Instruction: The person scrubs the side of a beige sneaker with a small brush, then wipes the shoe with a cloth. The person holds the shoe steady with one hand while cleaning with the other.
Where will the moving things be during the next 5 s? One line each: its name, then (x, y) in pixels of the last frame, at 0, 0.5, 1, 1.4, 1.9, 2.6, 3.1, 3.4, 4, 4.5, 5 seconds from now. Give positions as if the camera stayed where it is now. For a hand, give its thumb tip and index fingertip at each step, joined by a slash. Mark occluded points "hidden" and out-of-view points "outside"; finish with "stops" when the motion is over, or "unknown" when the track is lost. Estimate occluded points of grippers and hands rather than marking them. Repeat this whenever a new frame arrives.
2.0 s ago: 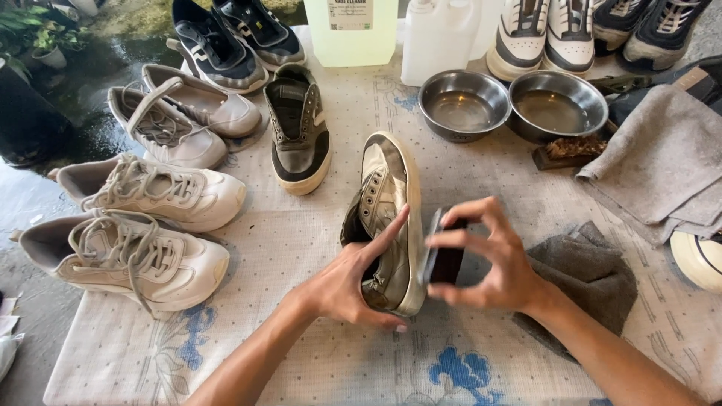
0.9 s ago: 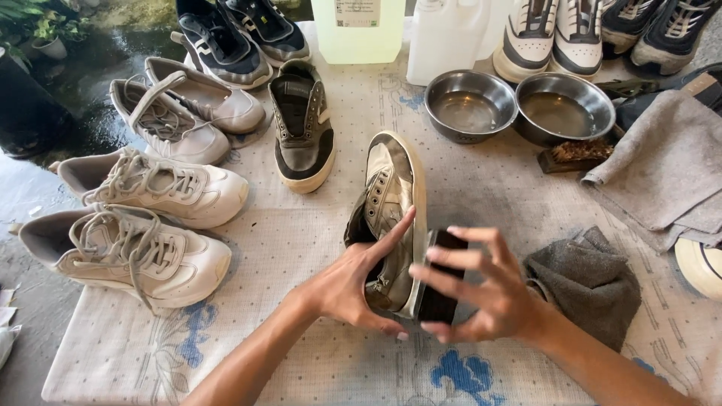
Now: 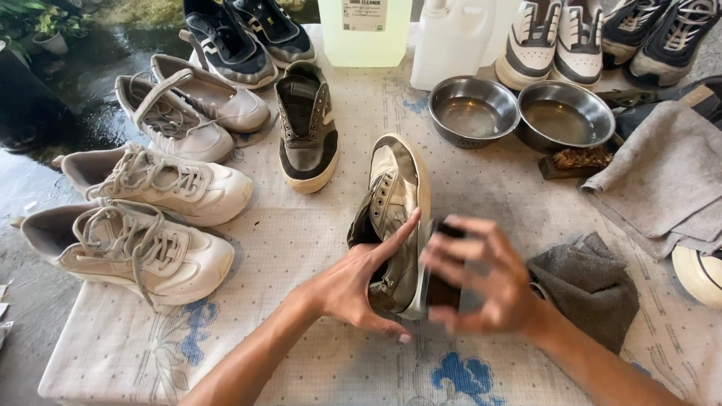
small black scrub brush: (443, 268) (441, 271) (451, 240) (452, 246) (447, 257) (449, 242) (440, 262) (447, 241) stops
right hand: (428, 315)/(429, 261) (429, 319)/(424, 266) (433, 286)/(434, 236) (432, 279)/(436, 229) (431, 299)/(429, 248) (425, 273)/(432, 228) (431, 307)/(419, 254) (434, 275)/(437, 226) (439, 286)/(432, 240) (442, 291)/(439, 240) (435, 278)/(434, 235)

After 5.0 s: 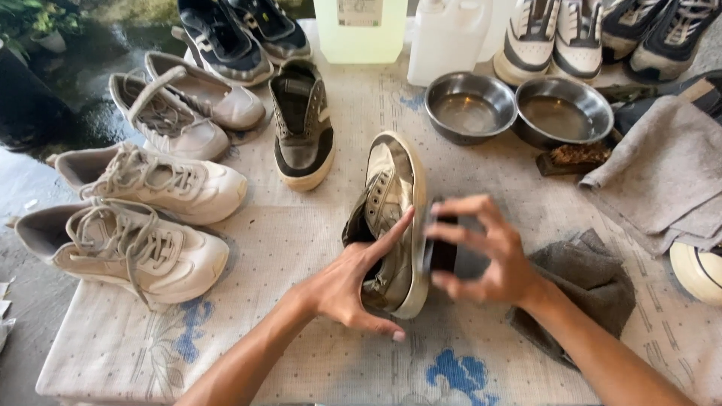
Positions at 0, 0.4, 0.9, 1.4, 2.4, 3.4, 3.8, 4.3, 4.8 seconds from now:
small black scrub brush: (440, 242) (438, 243) (441, 251) (442, 226) (440, 269) (442, 266) (437, 281) (434, 265) (430, 253)
left hand: (409, 331)/(416, 208) (410, 332)/(415, 208) (409, 332)/(414, 207) (408, 329)/(409, 204) (383, 296)/(411, 209) (400, 333)/(413, 210) (401, 318)/(410, 208) (392, 319)/(403, 207) (385, 329)/(399, 210)
right hand: (431, 278)/(429, 234) (428, 279)/(426, 232) (432, 289)/(428, 241) (427, 260)/(431, 215) (420, 312)/(430, 274) (427, 310)/(431, 260) (428, 333)/(427, 281) (425, 315)/(428, 264) (423, 301)/(425, 254)

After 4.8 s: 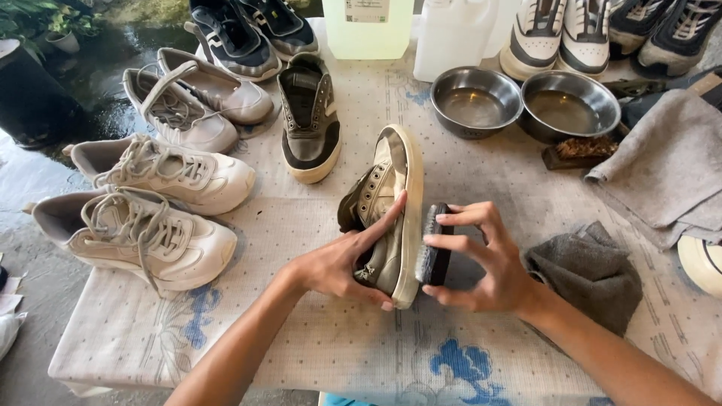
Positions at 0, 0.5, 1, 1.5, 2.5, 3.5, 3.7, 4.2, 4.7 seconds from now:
beige and olive laceless sneaker: (386, 214) (386, 216) (387, 216) (386, 219) (387, 218) (384, 199) (385, 198) (390, 197) (392, 197)
small black scrub brush: (434, 245) (433, 252) (431, 249) (431, 249) (429, 263) (432, 258) (439, 255) (435, 261) (436, 262)
left hand: (389, 318)/(403, 202) (386, 323)/(404, 196) (386, 325)/(406, 197) (383, 326)/(406, 197) (387, 322)/(407, 196) (399, 262)/(402, 186) (400, 260)/(403, 185) (404, 253)/(411, 185) (412, 256)/(420, 189)
right hand: (426, 292)/(429, 246) (429, 300)/(425, 253) (423, 299)/(422, 251) (422, 297)/(422, 250) (417, 310)/(413, 262) (407, 298)/(409, 257) (402, 298)/(413, 248) (402, 291)/(408, 255) (420, 290)/(412, 257)

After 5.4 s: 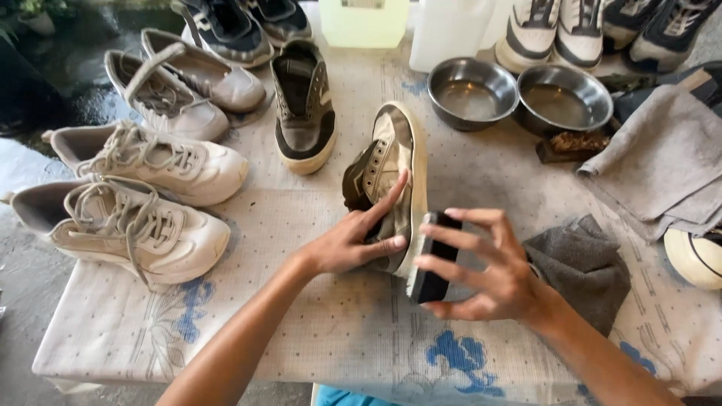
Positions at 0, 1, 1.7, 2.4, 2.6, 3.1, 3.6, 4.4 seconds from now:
small black scrub brush: (433, 257) (506, 69) (466, 97) stops
dark gray cloth: (576, 268) (576, 268) (576, 268) (442, 174) (421, 183) (426, 262) (433, 291) (429, 278)
left hand: (411, 248)/(414, 173) (407, 244)/(401, 173) (398, 236)/(400, 175) (388, 215)/(393, 170) (379, 210)/(386, 186) (388, 204)/(394, 171) (389, 202)/(399, 170) (395, 209)/(396, 168)
right hand: (425, 307)/(420, 268) (486, 78)/(529, 29) (495, 192)/(522, 183) (420, 184)/(415, 155) (405, 193)/(392, 171) (419, 287)/(401, 263) (430, 321)/(406, 309) (425, 279)/(416, 254)

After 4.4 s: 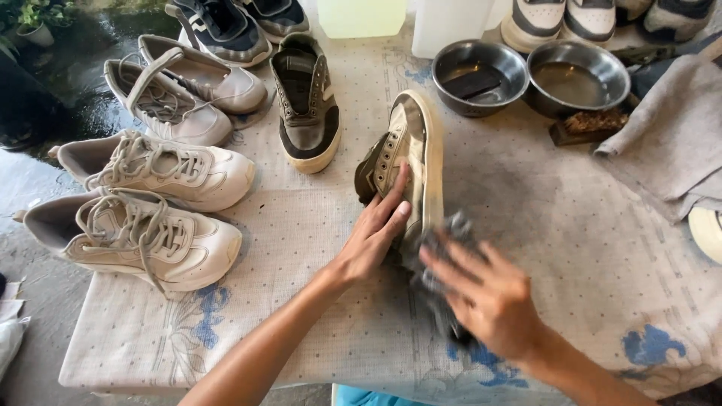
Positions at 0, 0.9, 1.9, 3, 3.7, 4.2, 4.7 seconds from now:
beige and olive laceless sneaker: (406, 178) (403, 181) (421, 173) (429, 184) (442, 181) (441, 181) (424, 194)
dark gray cloth: (447, 276) (467, 328) (569, 275) stops
left hand: (405, 205)/(404, 162) (411, 214)/(399, 161) (452, 156)/(411, 120) (417, 217)/(426, 139) (441, 212)/(447, 143) (441, 215)/(447, 150) (429, 246)/(428, 165)
right hand: (440, 273)/(430, 250) (458, 331)/(438, 296) (486, 273)/(528, 180) (424, 252)/(447, 177) (424, 242)/(476, 167) (425, 242)/(476, 166) (423, 262)/(443, 200)

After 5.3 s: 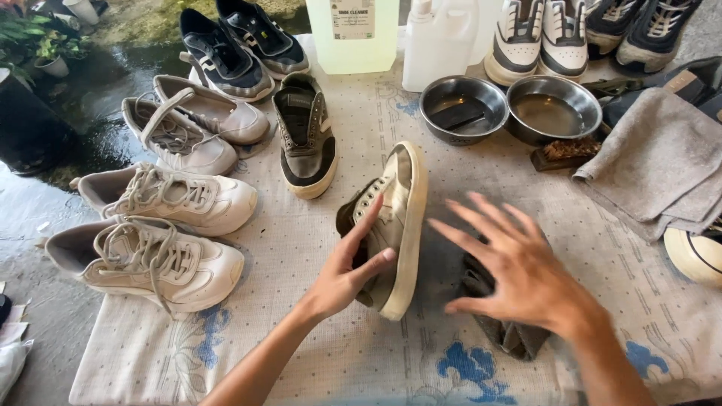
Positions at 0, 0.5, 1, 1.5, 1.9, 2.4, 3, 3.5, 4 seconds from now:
dark gray cloth: (502, 304) (487, 286) (428, 322) (423, 269) (423, 261) (426, 285) (421, 261) (443, 309) (423, 299)
left hand: (391, 254)/(382, 195) (396, 256)/(377, 202) (391, 257)/(375, 203) (386, 253)/(374, 203) (375, 250)/(374, 204) (374, 250)/(373, 208) (380, 253)/(375, 206) (378, 251)/(375, 206) (383, 256)/(378, 207)
right hand: (443, 315)/(432, 219) (476, 287)/(492, 234) (418, 311)/(403, 289) (413, 258)/(398, 239) (415, 248)/(400, 234) (418, 273)/(398, 261) (419, 244)/(404, 228) (446, 283)/(423, 269) (420, 318)/(407, 297)

